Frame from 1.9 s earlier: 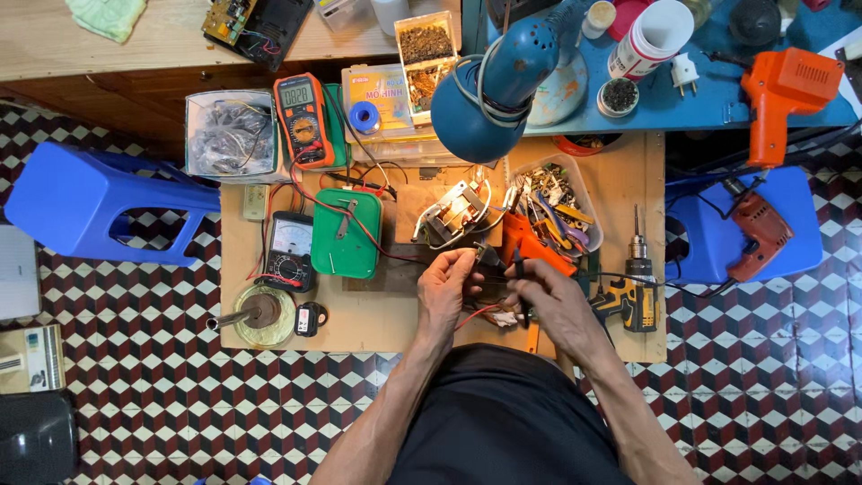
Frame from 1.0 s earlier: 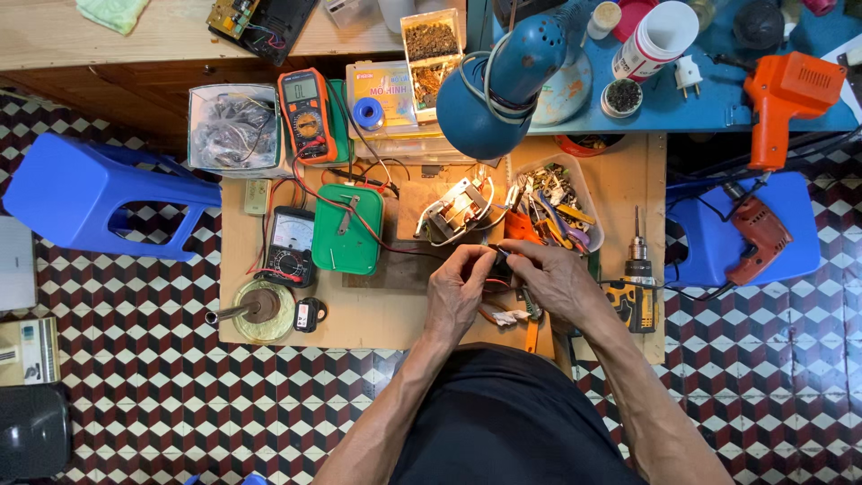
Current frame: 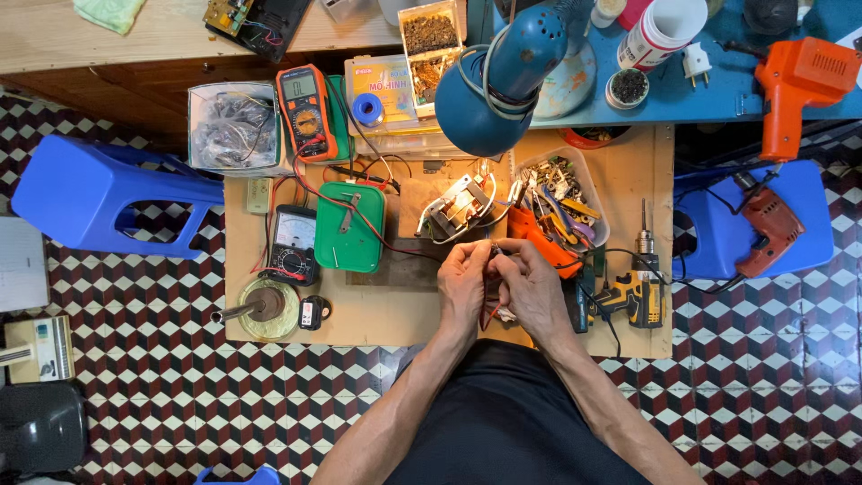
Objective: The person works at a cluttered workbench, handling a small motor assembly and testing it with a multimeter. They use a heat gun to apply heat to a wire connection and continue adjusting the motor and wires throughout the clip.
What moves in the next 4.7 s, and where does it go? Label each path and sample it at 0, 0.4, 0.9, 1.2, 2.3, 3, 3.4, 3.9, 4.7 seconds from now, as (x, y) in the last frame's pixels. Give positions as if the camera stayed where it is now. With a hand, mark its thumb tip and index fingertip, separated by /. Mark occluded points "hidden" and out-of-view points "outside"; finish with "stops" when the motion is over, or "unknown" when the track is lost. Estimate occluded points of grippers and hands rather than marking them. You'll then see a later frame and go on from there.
black power plug with cord: (496, 252) (498, 250) (501, 247) (505, 246) (510, 251) (515, 255) (522, 288) (511, 283) (520, 233)
red multimeter probe: hidden hidden (491, 291) (497, 296) (502, 295) (492, 319) (481, 298) (470, 264) (483, 286)
black multimeter probe: hidden hidden hidden hidden hidden (528, 309) (546, 318) hidden hidden
left hand: (482, 244)/(489, 250) (492, 246)/(490, 240) (488, 242)/(490, 243) (487, 243)/(492, 241) (487, 244)/(493, 247) (492, 245)/(502, 256) (436, 211)/(465, 229) (458, 210)/(480, 218) (493, 243)/(501, 234)
right hand: (498, 259)/(495, 247) (498, 257)/(492, 247) (502, 256)/(498, 236) (502, 254)/(501, 239) (507, 262)/(510, 242) (532, 252)/(523, 264) (526, 272)/(515, 285) (522, 268)/(510, 275) (536, 234)/(527, 228)

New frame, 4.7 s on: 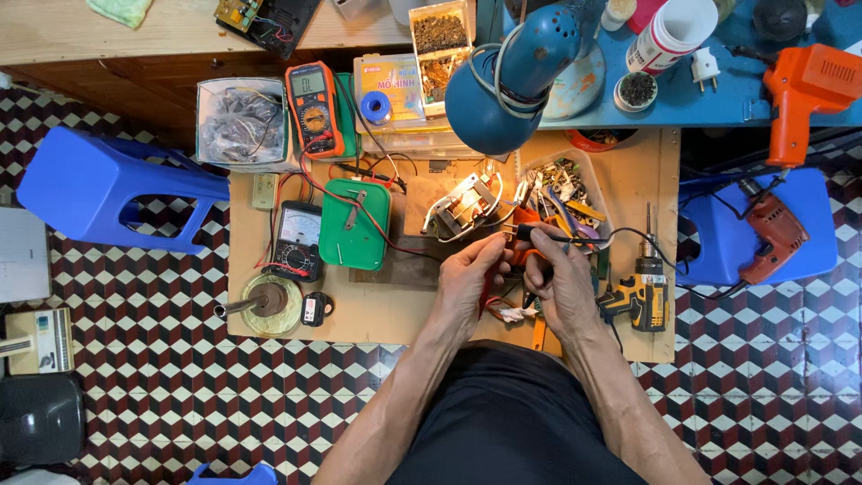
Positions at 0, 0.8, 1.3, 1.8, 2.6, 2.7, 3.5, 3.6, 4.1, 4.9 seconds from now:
black power plug with cord: (525, 233) (520, 235) (524, 234) (513, 233) (511, 238) (510, 239) (511, 247) (514, 248) (509, 248) (517, 236)
black multimeter probe: hidden hidden hidden hidden (515, 298) (513, 301) (510, 305) (510, 306) (506, 302) (515, 279)
left hand: (498, 243)/(506, 234) (493, 239)/(505, 232) (498, 227)/(510, 243) (489, 226)/(501, 238) (485, 230)/(498, 242) (489, 232)/(500, 243) (492, 239)/(502, 246) (492, 239)/(502, 246) (491, 239)/(498, 246) (500, 231)/(508, 241)
right hand: (541, 234)/(532, 228) (534, 237)/(521, 230) (538, 236)/(524, 230) (537, 239)/(527, 247) (503, 262)/(504, 278) (502, 260)/(501, 286) (496, 262)/(509, 287) (496, 262)/(510, 286) (491, 267)/(509, 287) (533, 279)/(528, 285)

